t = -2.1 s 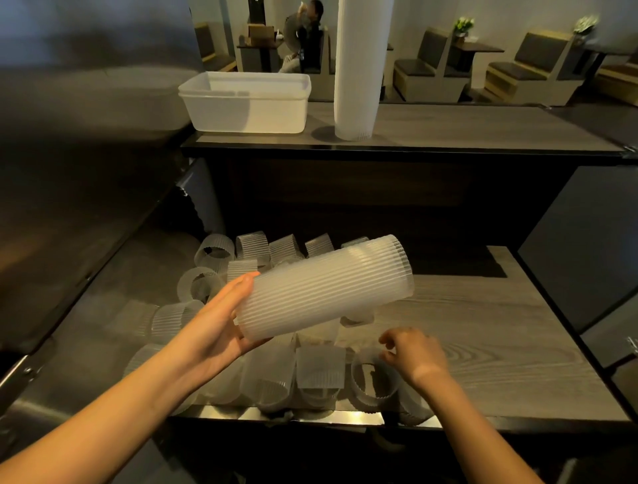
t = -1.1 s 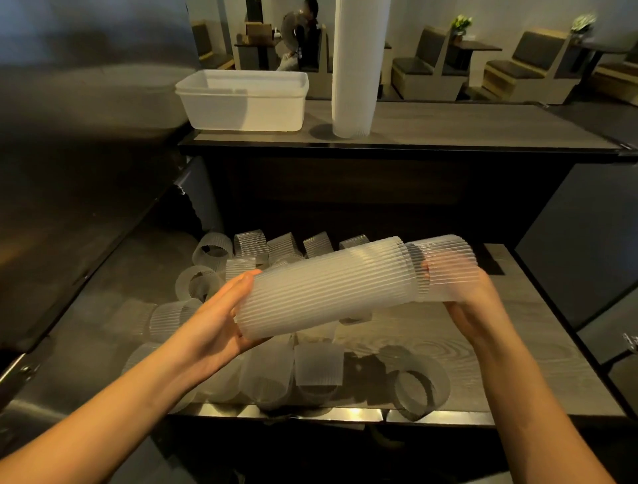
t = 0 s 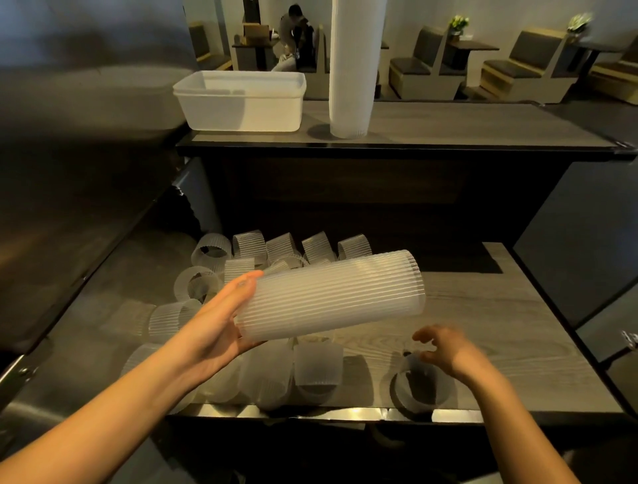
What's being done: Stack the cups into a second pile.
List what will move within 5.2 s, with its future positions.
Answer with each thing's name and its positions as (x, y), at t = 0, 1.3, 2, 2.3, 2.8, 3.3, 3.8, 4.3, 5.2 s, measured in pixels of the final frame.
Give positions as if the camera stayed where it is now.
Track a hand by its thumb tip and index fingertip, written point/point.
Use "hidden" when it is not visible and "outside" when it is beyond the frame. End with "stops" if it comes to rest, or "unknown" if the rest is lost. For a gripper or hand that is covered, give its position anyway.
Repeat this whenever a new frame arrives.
ribbed translucent plastic cup: (423, 380) (439, 277) (403, 280) hidden hidden hidden hidden hidden hidden
ribbed translucent plastic cup: (318, 363) (318, 363) (318, 363) (318, 363) (318, 363) (350, 337) (441, 258) (393, 270) hidden
ribbed translucent plastic cup: (316, 392) (316, 392) (316, 392) (316, 392) (316, 392) (316, 392) (316, 392) (316, 392) (320, 373)
left hand: (257, 285)/(273, 275) (252, 280)/(269, 271) (253, 281)/(270, 272) (252, 279)/(268, 270) (249, 279)/(266, 269) (247, 278)/(264, 268) stops
right hand: (414, 352)/(408, 334) (407, 278)/(400, 264) (394, 283)/(392, 274) (402, 282)/(389, 289) (327, 347)/(318, 335) (379, 315)/(371, 317) (475, 272)/(461, 264) (415, 284)/(411, 270) (333, 355)/(336, 351)

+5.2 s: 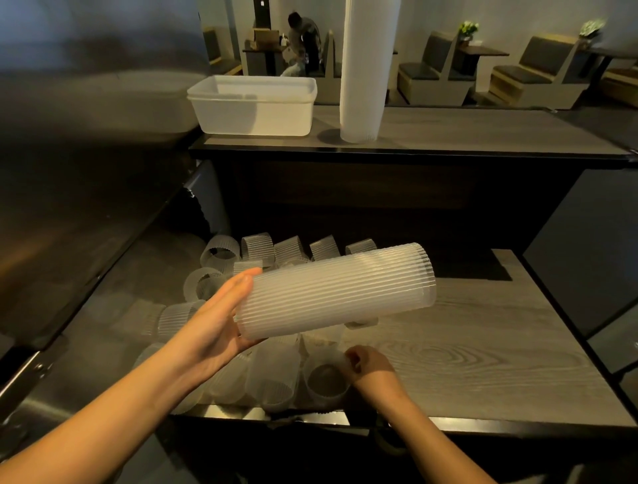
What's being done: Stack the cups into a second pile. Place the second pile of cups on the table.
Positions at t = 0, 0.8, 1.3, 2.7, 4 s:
tall stack of ribbed plastic cups: (335, 291) (336, 284) (341, 298) (466, 74) (429, 69)
ribbed translucent plastic cup: (327, 377) (460, 300) (449, 286) hidden hidden
left hand: (253, 280)/(270, 272) (252, 278)/(268, 270) (256, 280)/(273, 271) (416, 104)/(418, 99) (418, 90)/(404, 103)
right hand: (339, 359)/(343, 355) (445, 293)/(441, 291) (439, 295)/(415, 279) (427, 129)/(436, 105) (412, 115)/(435, 89)

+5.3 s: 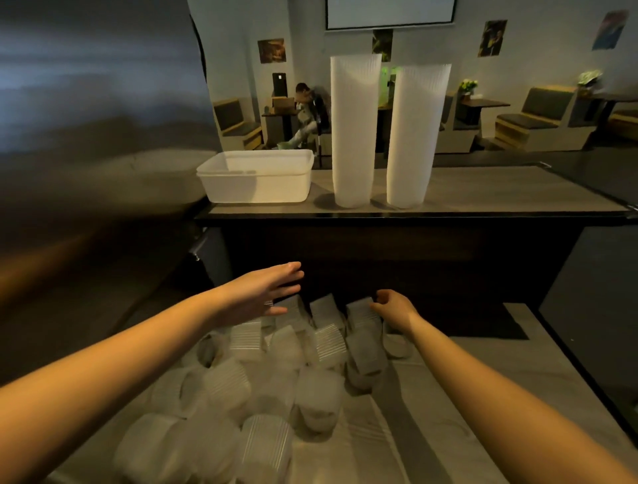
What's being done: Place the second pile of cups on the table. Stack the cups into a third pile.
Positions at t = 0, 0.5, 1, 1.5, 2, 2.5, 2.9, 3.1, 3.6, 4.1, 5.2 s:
ribbed translucent plastic cup: (362, 313) (359, 309) (316, 309) (273, 347) (264, 339) (267, 337) (266, 346) (270, 342) (267, 345) (264, 334) (263, 339)
ribbed translucent plastic cup: (365, 350) (365, 350) (365, 350) (365, 350) (367, 348) (333, 301) (283, 345) hidden hidden hidden hidden
ribbed translucent plastic cup: (328, 346) (328, 346) (328, 346) (328, 346) (328, 346) (328, 346) (328, 346) (328, 346) (328, 346) (321, 303) hidden
left hand: (297, 265)/(302, 262) (280, 290)/(288, 285) (276, 320)/(281, 308) (257, 344)/(270, 330) (250, 335)/(262, 321) (247, 335)/(260, 320) (254, 347)/(267, 326) (252, 341)/(266, 321) (251, 343)/(264, 323) (245, 331)/(258, 315) (250, 342)/(262, 321)
right hand: (369, 301)/(377, 289) (370, 306)/(367, 305) (339, 321)/(329, 312) (301, 359)/(291, 346) (372, 350)/(373, 339) (345, 314)/(334, 305) (289, 360)/(273, 350) (316, 340)/(303, 327) (342, 349)/(342, 336) (348, 318)/(344, 305) (339, 347)/(357, 343)

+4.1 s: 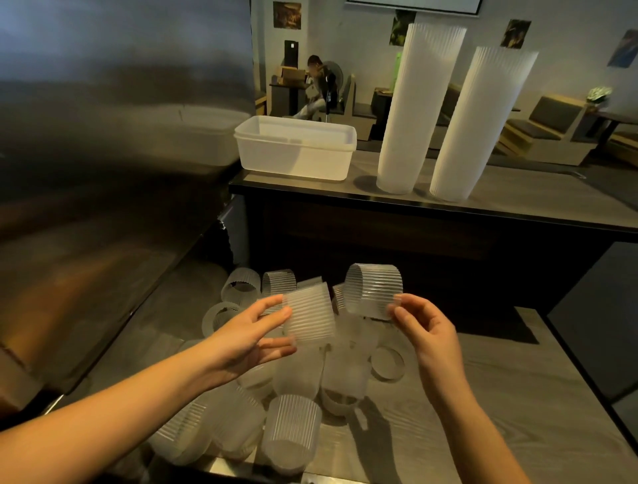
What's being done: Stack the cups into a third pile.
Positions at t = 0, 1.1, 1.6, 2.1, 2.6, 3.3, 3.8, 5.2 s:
ribbed translucent plastic cup: (306, 315) (307, 321) (306, 318) (306, 320) (306, 318) (305, 317) (302, 314) (310, 330)
ribbed translucent plastic cup: (353, 336) (353, 336) (349, 331) (363, 309) (352, 331) (337, 360) (337, 360) (341, 328)
left hand: (290, 311)/(294, 294) (295, 323)/(298, 301) (295, 319)/(299, 298) (295, 322)/(298, 299) (294, 320)/(296, 298) (294, 320)/(296, 299) (291, 317)/(292, 295) (300, 330)/(312, 306)
right hand: (396, 308)/(394, 295) (367, 335)/(380, 332) (364, 333)/(357, 333) (387, 316)/(378, 308) (375, 325)/(364, 319) (344, 324)/(344, 307) (332, 354)/(334, 306) (331, 308)/(336, 298)

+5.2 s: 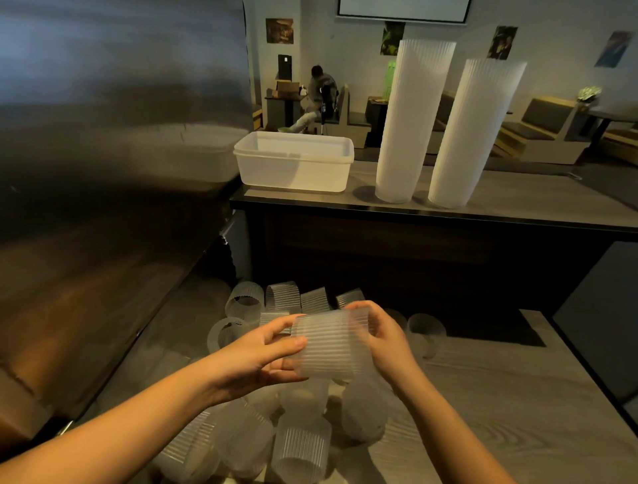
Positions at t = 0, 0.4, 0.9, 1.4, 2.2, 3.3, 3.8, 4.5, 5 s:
ribbed translucent plastic cup: (366, 404) (366, 404) (365, 399) (385, 330) hidden hidden hidden hidden hidden
ribbed translucent plastic cup: (362, 427) (362, 427) (362, 427) (362, 427) (360, 416) (371, 335) hidden hidden hidden
ribbed translucent plastic cup: (394, 376) (394, 376) (394, 376) (394, 376) (394, 376) (394, 376) (394, 376) (398, 336) (380, 327)
left hand: (306, 345)/(317, 319) (308, 344)/(317, 320) (304, 344)/(314, 319) (304, 342)/(311, 318) (306, 346)/(311, 317) (305, 344)/(309, 316) (306, 343)/(309, 314) (302, 340)/(305, 313) (302, 340)/(304, 313)
right hand: (336, 321)/(340, 310) (357, 324)/(351, 312) (368, 403)/(360, 387) (414, 338)/(400, 324) (359, 422)/(351, 395) (384, 346)/(372, 332) (377, 357)/(372, 341) (412, 352)/(404, 340) (398, 339)/(388, 322)

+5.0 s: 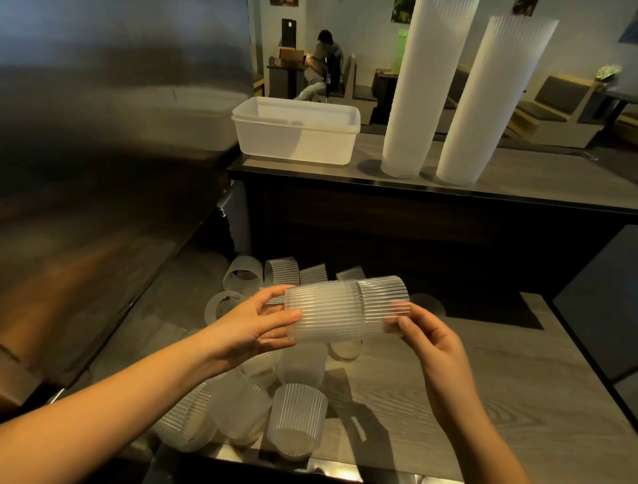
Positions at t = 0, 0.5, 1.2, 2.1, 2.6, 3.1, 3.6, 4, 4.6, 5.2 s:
ribbed translucent plastic cup: (383, 304) (344, 312) hidden hidden hidden hidden hidden hidden hidden hidden
ribbed translucent plastic cup: (345, 347) (345, 347) (349, 346) (381, 302) (351, 306) hidden hidden hidden hidden hidden
ribbed translucent plastic cup: (386, 304) (386, 304) (386, 304) (386, 304) (386, 304) (388, 305) (386, 316) (394, 301) (350, 309) hidden
left hand: (301, 315)/(303, 288) (304, 316)/(304, 287) (300, 305)/(299, 278) (300, 310)/(301, 281) (299, 311)/(301, 283) (300, 312)/(300, 284) (299, 307)/(299, 280) (295, 304)/(295, 278) (301, 313)/(300, 286) (304, 313)/(304, 285)
right hand: (399, 317)/(389, 300) (369, 321)/(358, 307) (363, 375)/(357, 363) (401, 322)/(388, 306) (388, 314)/(378, 305) (381, 325)/(380, 306) (386, 329)/(383, 321) (428, 311)/(431, 304) (375, 329)/(376, 317) (425, 338)/(428, 314)

